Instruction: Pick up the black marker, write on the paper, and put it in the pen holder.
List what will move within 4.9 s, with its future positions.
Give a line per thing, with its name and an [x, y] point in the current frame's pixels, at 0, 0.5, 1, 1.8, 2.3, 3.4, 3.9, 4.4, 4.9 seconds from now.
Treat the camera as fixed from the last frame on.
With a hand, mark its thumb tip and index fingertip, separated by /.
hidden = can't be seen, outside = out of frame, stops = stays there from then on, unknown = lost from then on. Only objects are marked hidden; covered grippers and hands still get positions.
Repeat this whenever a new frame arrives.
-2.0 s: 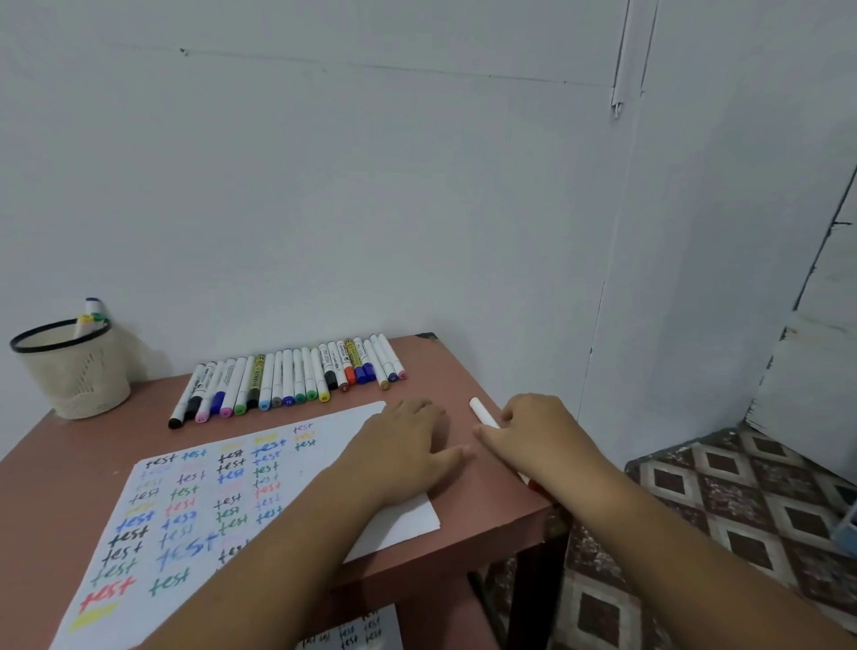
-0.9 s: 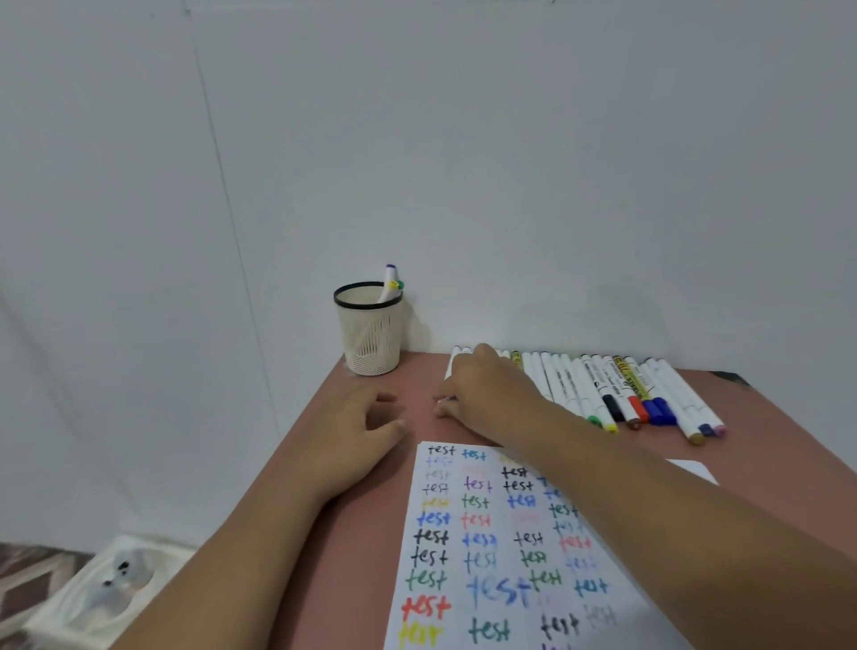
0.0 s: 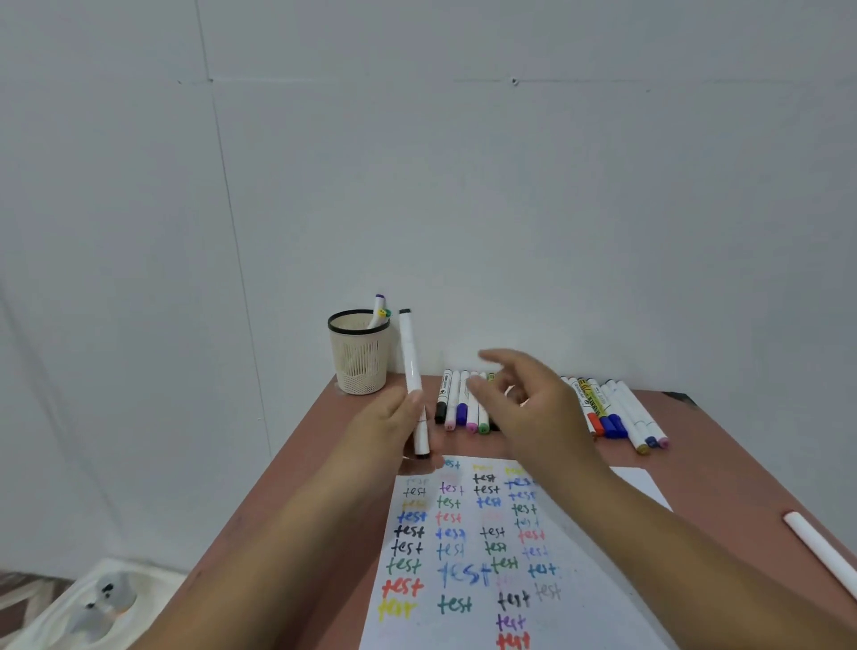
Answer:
plain white marker with black ends: [412, 382] [512, 390] [630, 433] [618, 451] [628, 451] [635, 447] [580, 481] [570, 477] [580, 421]
left hand: [419, 391]/[429, 418] [480, 419]/[486, 433] [493, 460]/[505, 448] [513, 488]/[516, 470] [514, 488]/[519, 469] [517, 490]/[511, 464] [524, 491]/[511, 478] [533, 507]/[521, 495] [492, 513]/[487, 464]
right hand: [472, 376]/[477, 352] [489, 380]/[479, 394] [581, 453]/[599, 441] [572, 474]/[582, 472] [583, 473]/[594, 469] [588, 460]/[591, 449] [542, 496]/[538, 467] [544, 498]/[540, 474] [561, 426]/[565, 410]

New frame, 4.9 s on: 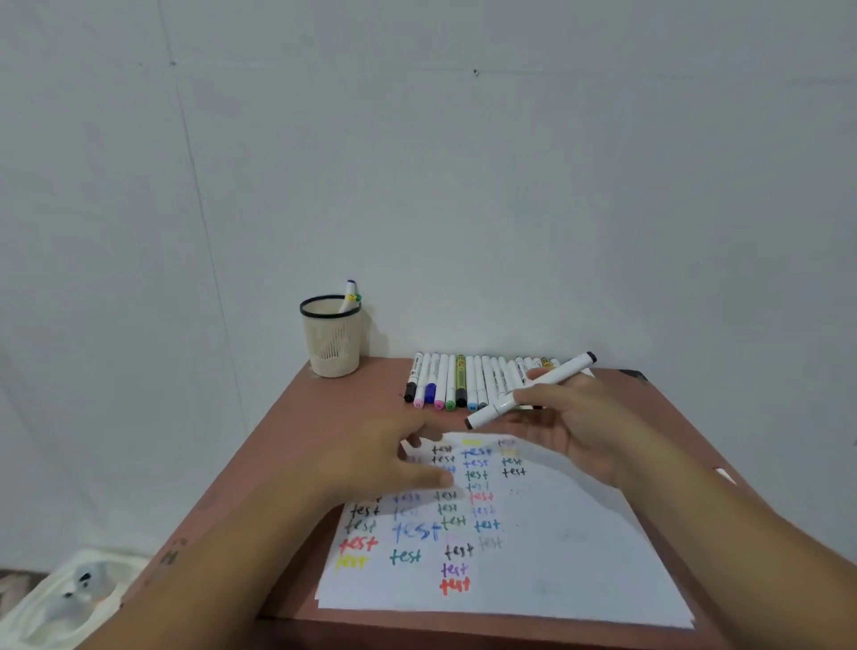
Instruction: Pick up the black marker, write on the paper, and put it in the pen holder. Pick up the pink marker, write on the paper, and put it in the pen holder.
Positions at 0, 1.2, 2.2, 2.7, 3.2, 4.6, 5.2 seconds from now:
plain white marker with black ends: [530, 390] [336, 295] [332, 300] stops
labeled whiteboard marker with black cap: [414, 377] [414, 377] [407, 388] [436, 350] [538, 406] [561, 430] [565, 430]
left hand: [450, 475]/[448, 433] [343, 376]/[331, 353] [381, 395]/[370, 368] [406, 382]/[405, 352] [504, 418]/[506, 419] [462, 442]/[484, 448] [469, 442]/[493, 431]
right hand: [514, 396]/[520, 382] [323, 295]/[337, 302] [410, 365]/[406, 366] [432, 351]/[429, 356] [513, 405]/[504, 418] [519, 451]/[533, 449] [526, 455]/[539, 455]

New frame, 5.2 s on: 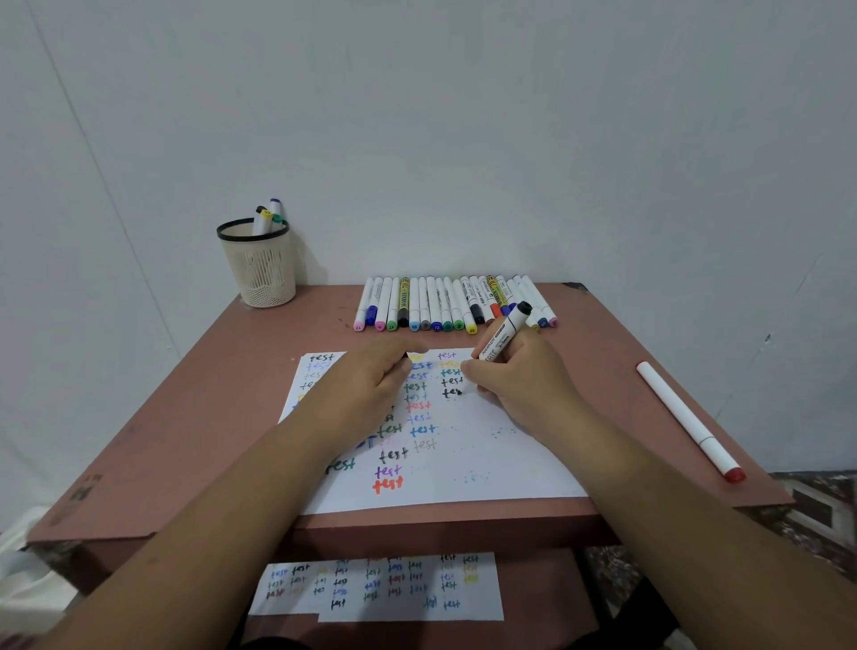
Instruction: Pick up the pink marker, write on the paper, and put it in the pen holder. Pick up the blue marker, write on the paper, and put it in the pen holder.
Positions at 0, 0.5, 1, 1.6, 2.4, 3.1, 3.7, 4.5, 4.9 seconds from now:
labeled whiteboard marker with black cap: [501, 336] [503, 334] [490, 341] [474, 348] [367, 179] [265, 211] hidden hidden hidden
white marker with light pink ends: [363, 304] [363, 304] [363, 304] [363, 304] [363, 304] [363, 304] [355, 302] [353, 260] [444, 285]
left hand: [405, 356]/[430, 343] [414, 374]/[420, 348] [421, 374]/[415, 360] [437, 375]/[427, 352] [314, 290]/[297, 268] [265, 290]/[257, 274] [311, 307]/[303, 285] [327, 292]/[323, 266] [420, 312]/[410, 333]
right hand: [463, 364]/[475, 362] [470, 362]/[480, 360] [467, 358]/[467, 347] [457, 359]/[454, 350] [396, 184]/[405, 165] [283, 198]/[286, 215] [367, 272]/[372, 270] [358, 258]/[358, 263] [432, 295]/[430, 297]

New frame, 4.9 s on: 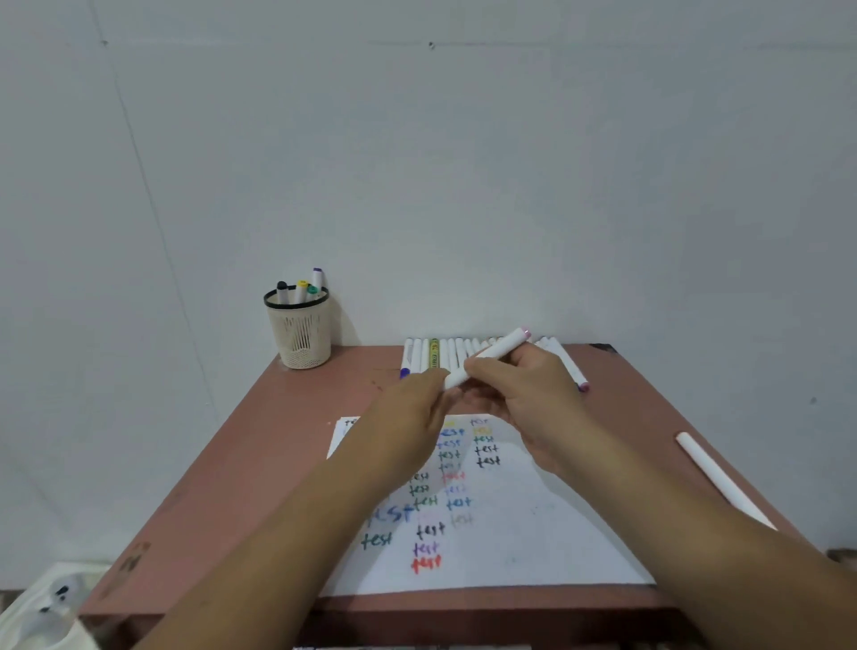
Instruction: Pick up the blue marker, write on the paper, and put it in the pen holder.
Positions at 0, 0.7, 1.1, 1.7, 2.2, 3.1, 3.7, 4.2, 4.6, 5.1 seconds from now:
white marker with light pink ends: [483, 359] [555, 410] [543, 420] [547, 417] [556, 414] [534, 435] [523, 446] [555, 372] [406, 257] [325, 267]
left hand: [459, 384]/[447, 403] [419, 437]/[443, 400] [426, 430]/[440, 419] [436, 440]/[445, 416] [443, 444]/[443, 419] [457, 459]/[462, 438] [461, 462]/[465, 455] [460, 456]/[458, 452] [347, 348]/[336, 338] [330, 361]/[312, 341]
right hand: [470, 367]/[468, 368] [512, 434]/[515, 431] [501, 449]/[504, 448] [507, 445]/[511, 442] [515, 440]/[516, 440] [495, 456]/[491, 436] [482, 471]/[479, 450] [551, 370]/[558, 364] [417, 246]/[411, 244] [322, 268]/[327, 258]

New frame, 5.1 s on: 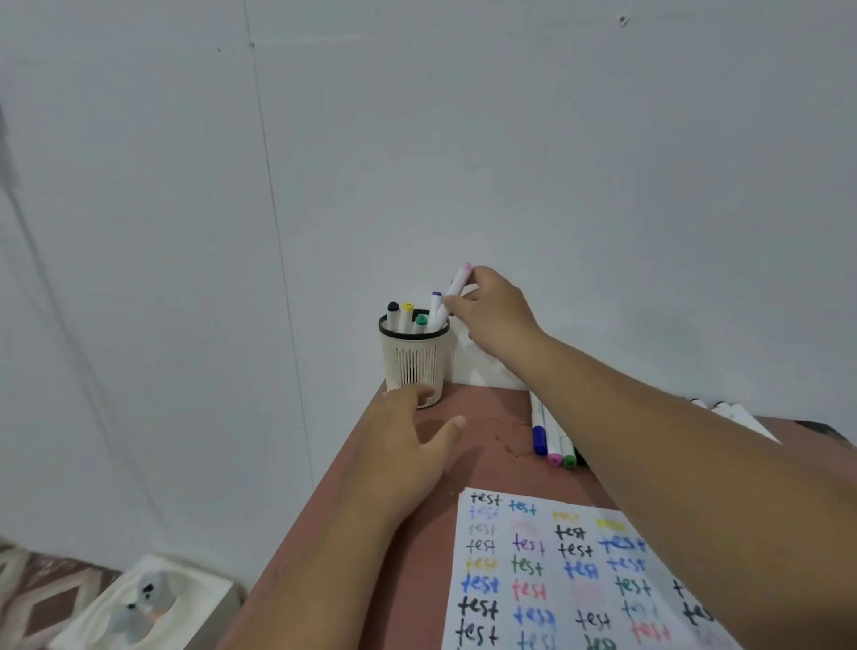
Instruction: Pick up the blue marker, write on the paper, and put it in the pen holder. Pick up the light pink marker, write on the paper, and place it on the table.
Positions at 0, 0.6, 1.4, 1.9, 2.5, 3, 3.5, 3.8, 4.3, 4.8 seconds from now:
white marker with light pink ends: [451, 295] [444, 317] stops
whiteboard marker with blue cap: [538, 423] [536, 417] [530, 384] [760, 489] [851, 560] [818, 603] [813, 596] [822, 593] [826, 588] outside
left hand: [458, 416]/[433, 384] [522, 450]/[493, 403] [515, 448]/[491, 407] [715, 510]/[691, 525] [767, 589]/[711, 526] [630, 581]/[655, 555] [641, 581]/[663, 555] [645, 586]/[665, 555] [658, 584]/[661, 556] [677, 606]/[678, 573]
right hand: [449, 295]/[454, 284] [530, 373]/[544, 373] [531, 382]/[531, 392] [730, 492]/[732, 495] [835, 529]/[813, 543] [740, 625]/[750, 631] [724, 619]/[754, 638] [735, 615]/[768, 636] [749, 619]/[774, 634] [790, 607]/[801, 592]

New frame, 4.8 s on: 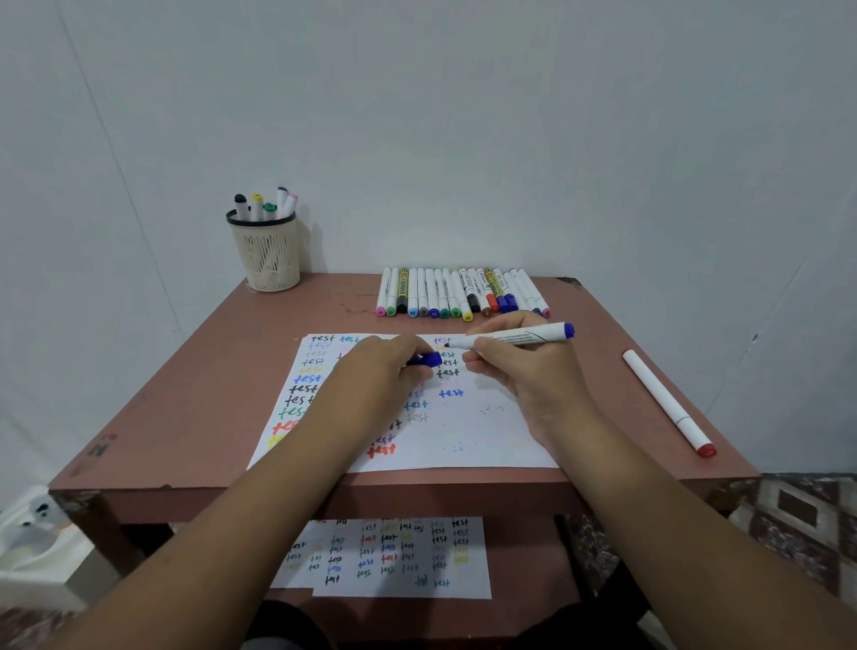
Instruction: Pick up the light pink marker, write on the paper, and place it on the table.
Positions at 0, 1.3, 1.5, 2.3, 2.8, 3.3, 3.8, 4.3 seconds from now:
whiteboard marker with blue cap: [510, 336] [530, 301] [480, 235] [272, 183] [229, 196] stops
white marker with bright pink ends: [383, 291] [383, 291] [383, 291] [383, 291] [383, 291] [373, 286] [342, 244] [398, 242]
left hand: [423, 362]/[430, 348] [421, 372]/[419, 383] [400, 320]/[402, 322] [270, 261]/[246, 247] [272, 265]/[255, 256] [325, 285]/[313, 267] [329, 280]/[318, 268] [380, 282]/[383, 286]
right hand: [474, 345]/[479, 335] [515, 296]/[576, 268] [475, 232]/[527, 194] [301, 158]/[297, 149] [334, 201]/[329, 195] [379, 281]/[389, 276] [353, 240]/[355, 252] [399, 243]/[397, 258]

